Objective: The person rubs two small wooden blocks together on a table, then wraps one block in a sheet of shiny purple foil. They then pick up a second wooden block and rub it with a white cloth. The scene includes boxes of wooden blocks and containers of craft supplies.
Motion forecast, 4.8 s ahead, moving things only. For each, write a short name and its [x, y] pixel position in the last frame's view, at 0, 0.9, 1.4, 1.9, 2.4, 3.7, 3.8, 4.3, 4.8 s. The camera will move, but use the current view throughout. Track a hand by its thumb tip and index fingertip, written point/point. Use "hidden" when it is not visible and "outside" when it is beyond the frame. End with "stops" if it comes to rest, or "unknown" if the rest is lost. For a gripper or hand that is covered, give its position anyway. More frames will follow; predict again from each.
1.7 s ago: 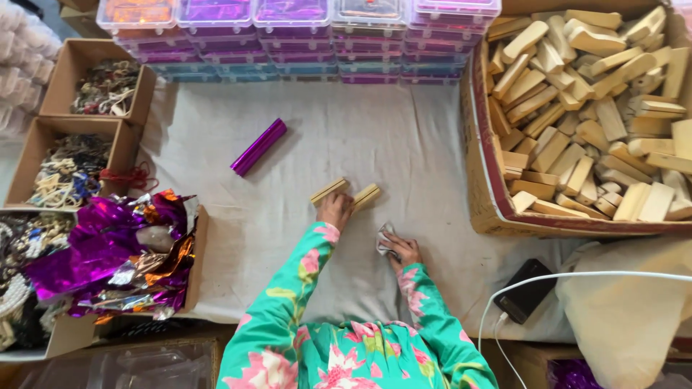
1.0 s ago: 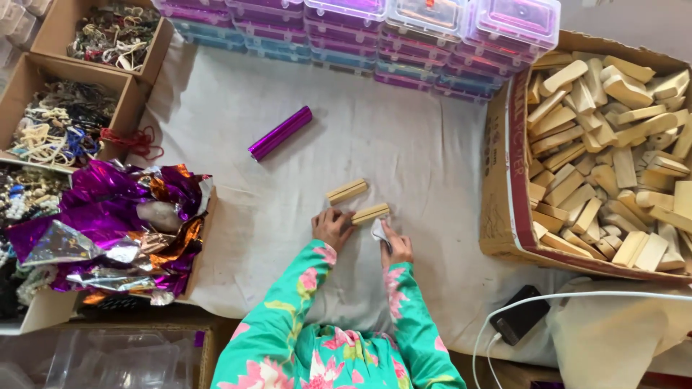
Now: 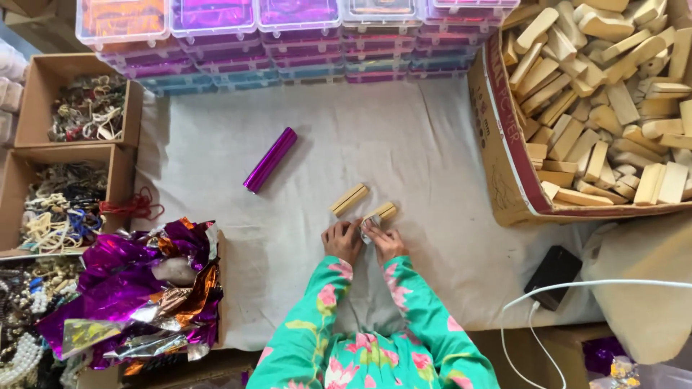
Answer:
small white cloth: [370, 227] [370, 224] [369, 224] [375, 214] [388, 205] [369, 223] [382, 210] [385, 207] [387, 204]
right hand: [376, 239]/[363, 226] [379, 240]/[363, 229] [382, 240]/[362, 228] [387, 232]/[367, 220] [396, 223]/[378, 209] [383, 239]/[363, 227] [388, 226]/[374, 216] [394, 225]/[380, 210] [395, 219]/[381, 208]

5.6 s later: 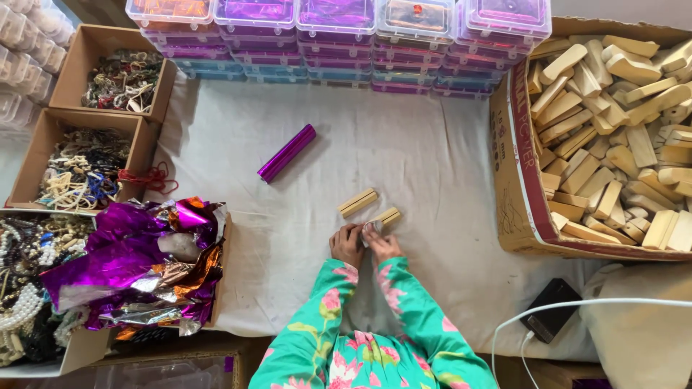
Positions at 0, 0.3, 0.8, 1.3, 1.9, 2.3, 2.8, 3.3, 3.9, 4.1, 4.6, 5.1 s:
small white cloth: [372, 228] [397, 214] [379, 228] [377, 228] [388, 220] [376, 229] [375, 227] [411, 222] [409, 223] [416, 217] [394, 214] [386, 220]
left hand: [365, 241]/[363, 224] [370, 238]/[363, 222] [371, 242]/[367, 223] [370, 240]/[366, 224] [372, 240]/[366, 224] [369, 238]/[365, 225] [369, 237]/[364, 223] [376, 231]/[369, 217] [377, 232]/[369, 220] [377, 234]/[367, 220] [376, 234]/[367, 219] [371, 236]/[366, 219]
right hand: [379, 249]/[363, 232] [400, 230]/[390, 212] [386, 246]/[373, 229] [384, 248]/[368, 230] [396, 235]/[381, 221] [383, 246]/[368, 230] [382, 244]/[367, 230] [417, 233]/[408, 218] [415, 232]/[407, 218] [417, 225]/[414, 208] [399, 231]/[385, 219] [395, 236]/[379, 222]

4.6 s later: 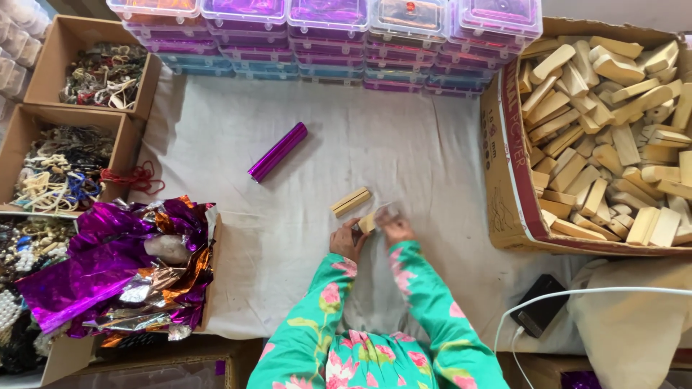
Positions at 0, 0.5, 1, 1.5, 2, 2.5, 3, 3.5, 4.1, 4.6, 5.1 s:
small white cloth: [386, 213] [378, 220] [369, 223] [369, 224] [367, 224] [367, 222] [366, 221] [366, 223] [387, 229] [384, 223] [376, 231]
right hand: [391, 230]/[378, 219] [387, 235]/[371, 222] [378, 240]/[363, 223] [380, 240]/[365, 223] [376, 242]/[361, 222] [374, 240]/[360, 221] [375, 239]/[360, 220] [377, 244]/[360, 223] [391, 249]/[378, 228] [393, 242]/[382, 221] [387, 249]/[372, 230]

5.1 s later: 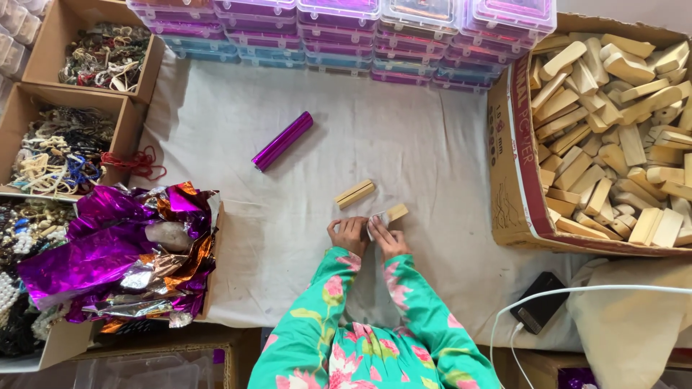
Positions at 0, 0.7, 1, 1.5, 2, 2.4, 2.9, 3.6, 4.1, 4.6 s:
small wooden block: [389, 216] [388, 208] [388, 209] [387, 211] [387, 211] [378, 204] [382, 203] [387, 205] [393, 199] [385, 208]
small white cloth: [377, 223] [381, 215] [381, 216] [392, 209] [393, 205] [420, 200] [388, 201] [442, 195] [460, 207] [460, 207]
left hand: [368, 229]/[367, 220] [372, 229]/[368, 219] [372, 232]/[368, 220] [370, 229]/[367, 220] [371, 230]/[367, 220] [362, 223]/[366, 217] [375, 230]/[367, 212] [368, 223]/[364, 215] [366, 198]/[365, 181] [355, 208]/[349, 202]
right hand: [388, 241]/[373, 221] [395, 236]/[374, 218] [393, 235]/[376, 218] [397, 230]/[380, 212] [400, 223]/[384, 210] [421, 218]/[415, 195] [392, 219]/[377, 205] [437, 208]/[434, 188] [381, 211]/[394, 195] [383, 218]/[394, 200]

